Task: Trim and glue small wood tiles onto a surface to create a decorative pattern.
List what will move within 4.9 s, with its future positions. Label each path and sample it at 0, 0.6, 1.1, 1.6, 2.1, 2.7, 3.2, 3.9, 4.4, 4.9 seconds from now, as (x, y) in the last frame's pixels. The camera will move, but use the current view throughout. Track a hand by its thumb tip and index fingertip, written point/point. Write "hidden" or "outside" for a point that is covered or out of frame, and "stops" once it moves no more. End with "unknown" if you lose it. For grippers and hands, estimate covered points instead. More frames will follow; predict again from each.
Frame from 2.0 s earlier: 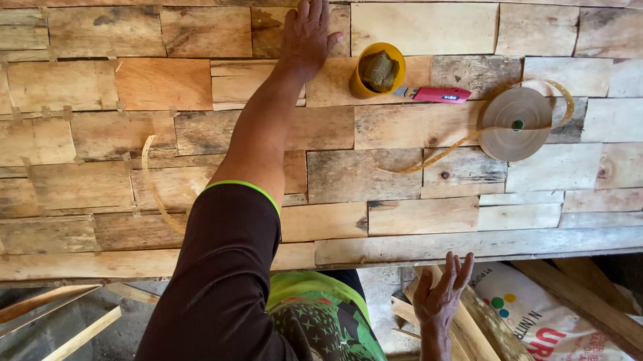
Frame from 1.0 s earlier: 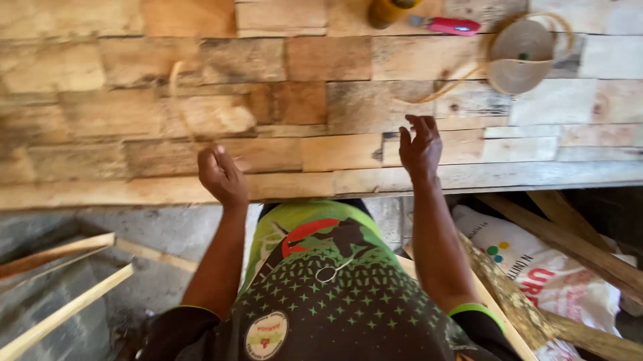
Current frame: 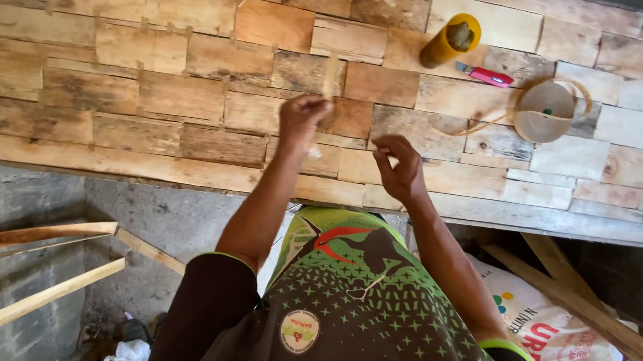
strip of brown paper tape: (329, 88) (397, 91) (429, 106) (467, 12) (435, 38) (527, 42) (448, 37) (525, 41) outside (436, 34)
left hand: (330, 105)/(326, 100) (401, 89)/(395, 93) (417, 77)/(414, 85) outside (446, 52)/(411, 56) (440, 51)/(414, 55) (427, 53)/(409, 47) (437, 47)/(409, 52) (414, 49)/(410, 45) (439, 46)/(409, 49)
right hand: (377, 151)/(376, 141) (406, 116)/(401, 115) (432, 117)/(431, 115) (474, 46)/(474, 46) (451, 57)/(464, 51) (532, 47)/(552, 46) (456, 48)/(469, 41) (527, 53)/(551, 46) (485, 16)/(497, 12) (454, 57)/(467, 51)

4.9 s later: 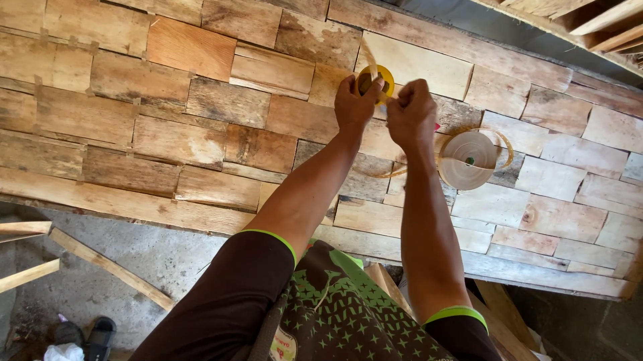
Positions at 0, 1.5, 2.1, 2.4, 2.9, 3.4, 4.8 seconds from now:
strip of brown paper tape: (374, 72) (387, 104) (401, 13) (386, 83) (384, 98) (416, 124) (394, 77)
left hand: (382, 80)/(356, 78) (379, 82)/(354, 76) (347, 82)/(359, 75) (383, 84)/(366, 72) (377, 80)/(355, 78) (369, 28)/(370, 10) (379, 90)/(370, 102)
right hand: (391, 96)/(403, 93) (408, 118)/(419, 120) (431, 50)/(442, 53) (394, 93)/(403, 88) (413, 116)/(425, 115) (435, 107)/(446, 94) (382, 112)/(390, 76)

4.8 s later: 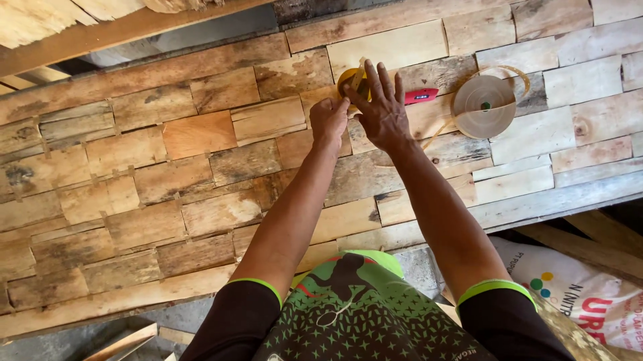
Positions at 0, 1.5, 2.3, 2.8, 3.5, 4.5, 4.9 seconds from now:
strip of brown paper tape: (356, 82) (243, 201) (345, 149) (399, 118) (372, 113) (366, 130) (375, 123)
yellow cup with sponge: (354, 88) (369, 102) (388, 119) (379, 120) stops
left hand: (348, 99)/(345, 113) (239, 206)/(240, 207) (337, 159)/(335, 166) (378, 140)/(375, 146) (365, 123)/(355, 138) (357, 148)/(357, 143) (372, 128)/(370, 132)
right hand: (356, 118)/(345, 87) (359, 114)/(379, 73) (386, 136)/(419, 98) (420, 90)/(436, 70) (388, 133)/(389, 102) (390, 133)/(382, 101) (403, 123)/(416, 95)

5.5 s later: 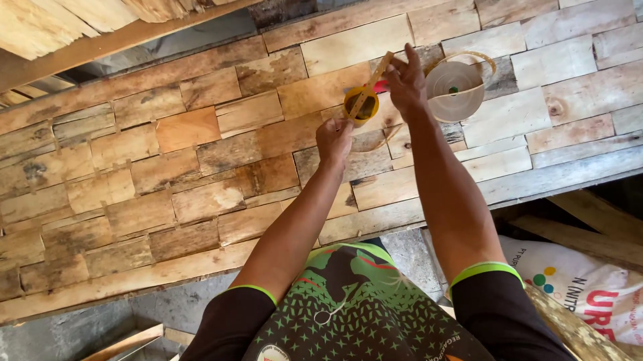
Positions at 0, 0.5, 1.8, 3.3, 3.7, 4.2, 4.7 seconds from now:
strip of brown paper tape: (368, 88) (354, 108) (360, 102) (341, 120) (299, 169) (214, 212) (201, 232)
left hand: (350, 120)/(349, 125) (350, 120)/(351, 126) (340, 134)/(338, 141) (327, 134)/(329, 128) (287, 179)/(285, 184) (193, 239)/(191, 237) (184, 253)/(181, 252)
right hand: (390, 68)/(407, 47) (377, 134)/(352, 101) (385, 69)/(396, 54) (375, 126)/(356, 94) (381, 124)/(360, 93) (414, 184)/(448, 172) (435, 214)/(425, 208)

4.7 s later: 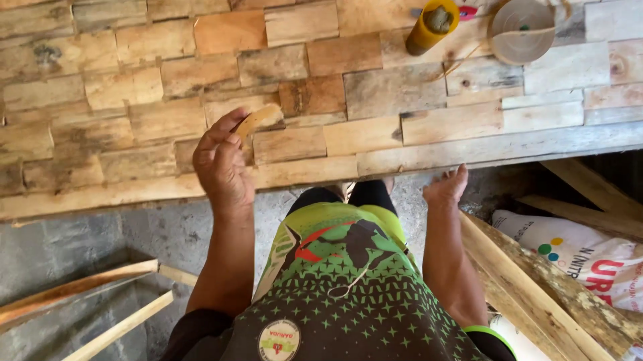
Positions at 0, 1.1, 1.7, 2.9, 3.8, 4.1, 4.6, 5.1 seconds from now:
strip of brown paper tape: (257, 118) (299, 359) (241, 289) (215, 329) (266, 274) (168, 299) (248, 172) (294, 116)
left hand: (235, 139)/(233, 136) outside (200, 322)/(199, 326) (231, 323)/(226, 310) (250, 275)/(250, 268) (149, 287)/(149, 284) (249, 172)/(245, 182) (299, 120)/(297, 122)
right hand: (467, 165)/(452, 162) (352, 274)/(339, 268) (284, 264)/(292, 249) (222, 335)/(211, 339) (269, 268)/(265, 257) (291, 140)/(287, 128) (283, 95)/(277, 82) (288, 101)/(285, 90)

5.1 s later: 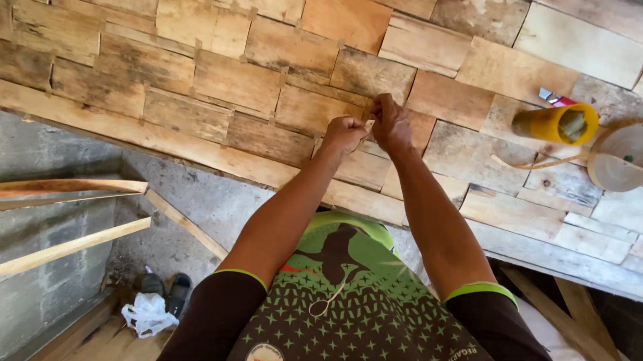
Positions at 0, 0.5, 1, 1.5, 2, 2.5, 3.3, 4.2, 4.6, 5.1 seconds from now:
strip of brown paper tape: (368, 125) (303, 176) (306, 173) (318, 165) (323, 163) (323, 161) (321, 162) (315, 165) stops
left hand: (368, 129)/(365, 130) (365, 113)/(362, 118) (367, 109)/(357, 120) (362, 113)/(359, 121) (360, 114)/(358, 120) (360, 111)/(358, 119) (360, 108)/(355, 119) (360, 102)/(356, 122) stops
right hand: (373, 110)/(378, 98) (374, 104)/(372, 98) (370, 104)/(370, 102) (367, 97)/(371, 97) (366, 96)/(371, 96) (364, 95)/(373, 96) (363, 93)/(378, 93) (360, 104)/(383, 95) (359, 102)/(379, 88) (357, 105)/(380, 86)

